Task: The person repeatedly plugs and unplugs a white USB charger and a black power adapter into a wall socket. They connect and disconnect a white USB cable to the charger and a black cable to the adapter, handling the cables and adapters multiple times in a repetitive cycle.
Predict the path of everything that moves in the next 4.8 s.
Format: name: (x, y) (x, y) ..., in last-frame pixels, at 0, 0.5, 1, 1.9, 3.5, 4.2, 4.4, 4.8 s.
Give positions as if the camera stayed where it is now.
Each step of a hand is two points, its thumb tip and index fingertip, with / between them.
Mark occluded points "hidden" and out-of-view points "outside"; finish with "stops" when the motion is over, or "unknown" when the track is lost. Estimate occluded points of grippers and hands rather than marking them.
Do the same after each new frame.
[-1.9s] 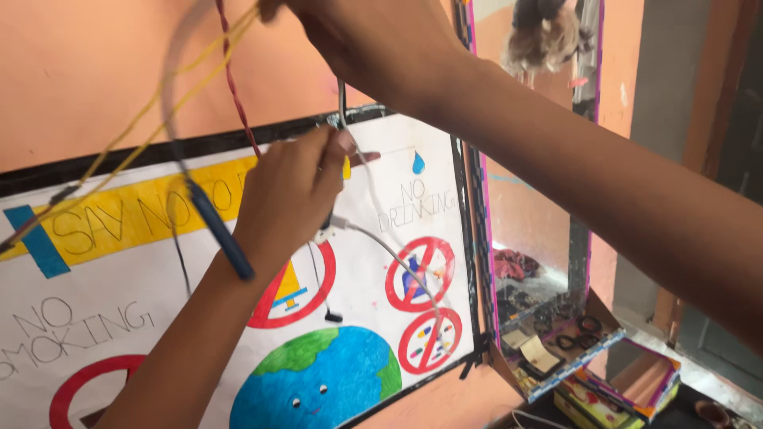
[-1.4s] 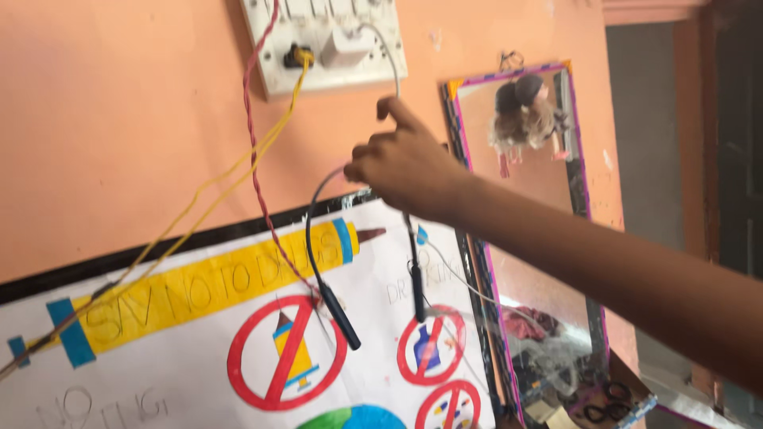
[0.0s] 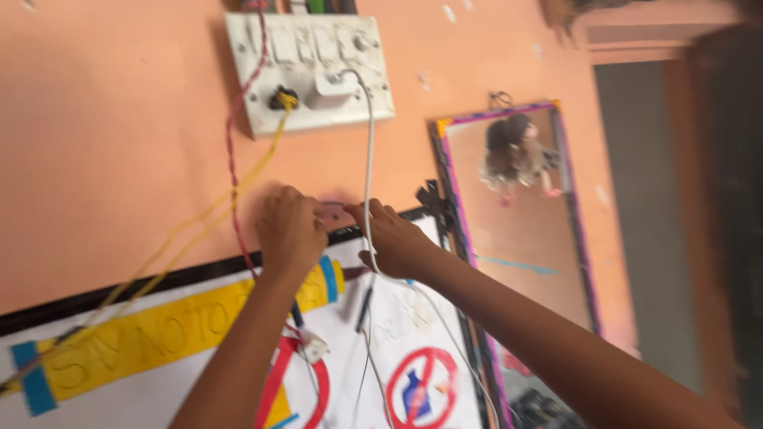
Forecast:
black neckband earphones: (334, 205) (323, 229) (336, 225) (336, 225) hidden hidden hidden hidden
left hand: (315, 222)/(318, 217) (305, 234)/(314, 225) (303, 202)/(309, 193) (288, 121)/(288, 94) (370, 363)/(335, 336) outside outside outside
right hand: (367, 259)/(351, 211) (353, 235)/(334, 227) (362, 151)/(354, 145) (335, 75)/(322, 87) (360, 393)/(364, 382) outside outside outside

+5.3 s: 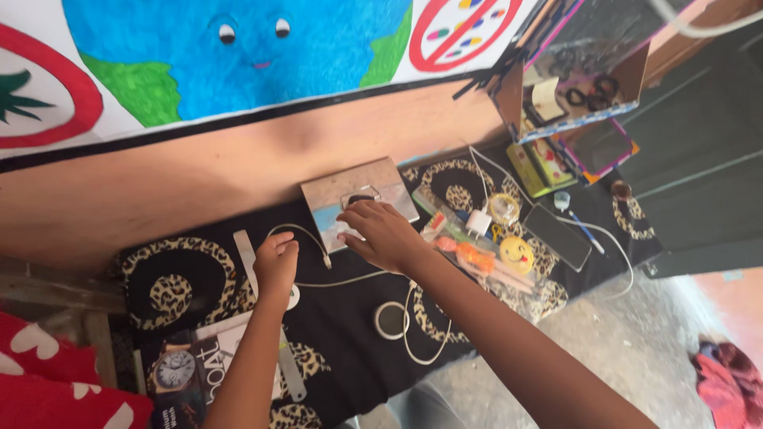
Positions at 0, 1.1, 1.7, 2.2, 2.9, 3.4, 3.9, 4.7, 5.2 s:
black earbuds case: (359, 201) (359, 201) (359, 201) (359, 201) (361, 202) (355, 212) (352, 200) (345, 182) (369, 173)
off-white charger adapter: hidden hidden (417, 272) (414, 245) (377, 218) hidden hidden hidden (401, 171)
off-white charging cable: (340, 282) (340, 282) (340, 282) (382, 261) (347, 250) (343, 263) (332, 256) (346, 254) (370, 253)
left hand: (295, 245)/(291, 236) (367, 254)/(356, 199) (351, 260)/(342, 220) (347, 253)/(343, 228) (300, 234)/(291, 218) (316, 245)/(309, 243) (265, 231)/(268, 229) (306, 178)/(310, 180) (344, 173)/(330, 171)
right hand: (342, 239)/(341, 220) (408, 270)/(400, 231) (416, 288)/(408, 250) (407, 257)/(407, 239) (372, 225)/(354, 186) (359, 236)/(342, 194) (357, 183)/(349, 194) (357, 163)/(335, 172) (386, 156)/(351, 156)

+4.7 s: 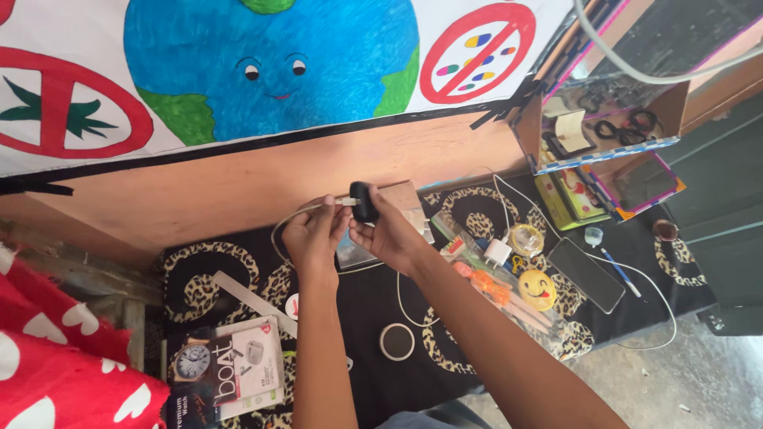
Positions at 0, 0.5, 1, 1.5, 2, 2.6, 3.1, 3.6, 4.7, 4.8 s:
black earbuds case: (362, 203) (383, 196) (388, 197) (389, 213) (388, 213) (386, 230) (387, 229) (357, 251) (238, 262) (250, 225)
off-white charger adapter: hidden (415, 194) (415, 194) hidden hidden hidden hidden (395, 227) (380, 199) (382, 174)
off-white charging cable: (355, 269) (368, 268) (323, 204) (303, 231) (298, 239) (293, 244) (308, 250) (392, 271) (325, 270) (321, 272)
left hand: (326, 198)/(331, 200) (355, 195)/(345, 192) (365, 194)/(358, 195) (367, 207)/(360, 209) (363, 210)/(356, 212) (370, 208)/(367, 214) (363, 208)/(366, 212) (330, 242)/(338, 233) (214, 222)/(203, 176) (234, 186)/(240, 156)
right hand: (375, 185)/(355, 193) (399, 180)/(368, 179) (401, 185)/(381, 190) (389, 201)/(379, 198) (387, 203)/(375, 200) (391, 193)/(377, 208) (403, 178)/(368, 186) (383, 227)/(384, 210) (384, 221)/(369, 185) (382, 206)/(367, 161)

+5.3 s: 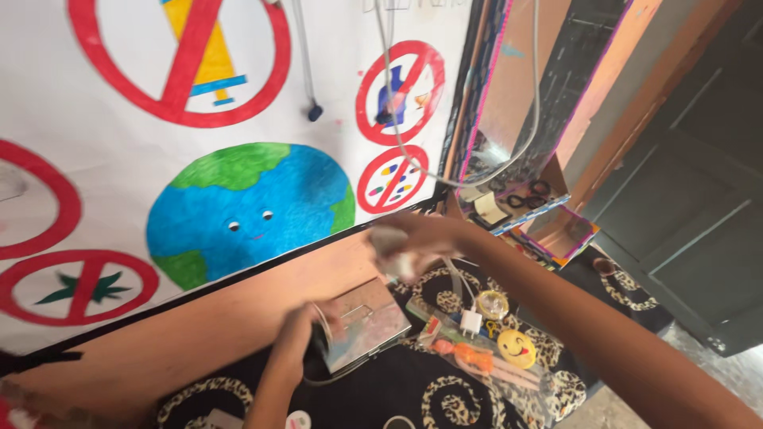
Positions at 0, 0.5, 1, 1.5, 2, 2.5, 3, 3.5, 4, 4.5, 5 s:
black earbuds case: (317, 352) hidden hidden hidden (342, 330) (280, 170) outside outside outside outside outside
off-white charger adapter: (393, 253) (424, 289) (447, 317) (466, 339) (457, 157) (450, 183) outside hidden hidden hidden hidden
off-white charging cable: (340, 375) (389, 351) (449, 368) (422, 353) (513, 236) (530, 244) hidden outside outside outside outside
left hand: (325, 314)/(337, 307) (358, 384)/(354, 380) (387, 383)/(374, 349) (405, 380)/(400, 364) (312, 290)/(320, 263) (314, 99)/(327, 90) unknown
right hand: (383, 266)/(365, 247) (441, 301)/(426, 283) outside/(666, 423) (477, 356)/(453, 332) (446, 187)/(416, 155) (421, 132)/(379, 89) unknown

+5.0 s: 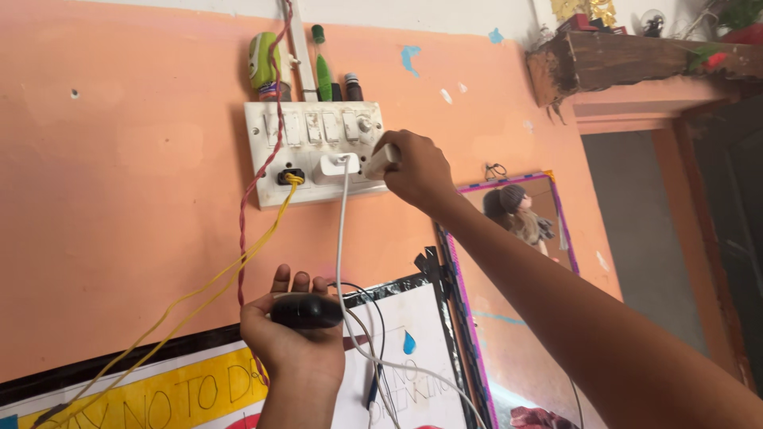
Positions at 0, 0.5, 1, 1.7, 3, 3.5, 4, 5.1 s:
black earbuds case: (306, 312) (310, 313) (298, 321) (281, 360) outside outside outside outside
off-white charger adapter: (380, 161) (365, 163) hidden hidden hidden hidden hidden hidden
off-white charging cable: (370, 352) (374, 346) (368, 348) (524, 344) outside outside outside outside
left hand: (276, 296)/(287, 271) (280, 296)/(291, 273) (267, 303)/(283, 282) (245, 338)/(265, 310) outside outside outside outside
right hand: (394, 171)/(378, 154) (381, 168)/(364, 154) (366, 186)/(353, 127) (350, 134)/(328, 129) (336, 195)/(335, 198) outside outside outside

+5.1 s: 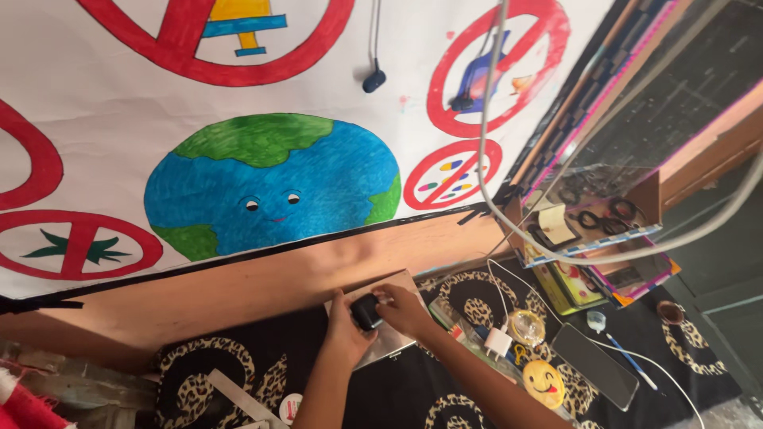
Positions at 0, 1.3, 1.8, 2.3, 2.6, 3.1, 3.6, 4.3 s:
black earbuds case: (366, 312) (368, 333) (368, 333) (368, 333) (368, 333) (368, 333) hidden hidden
left hand: (336, 290)/(360, 295) (308, 261)/(332, 249) (276, 235)/(309, 222) (263, 204)/(302, 181) (259, 189)/(314, 150) (172, 329)/(241, 244) unknown
right hand: (379, 306)/(376, 290) (377, 263)/(361, 258) (404, 236)/(374, 230) (433, 190)/(379, 187) (487, 178)/(423, 172) outside/(393, 402) unknown

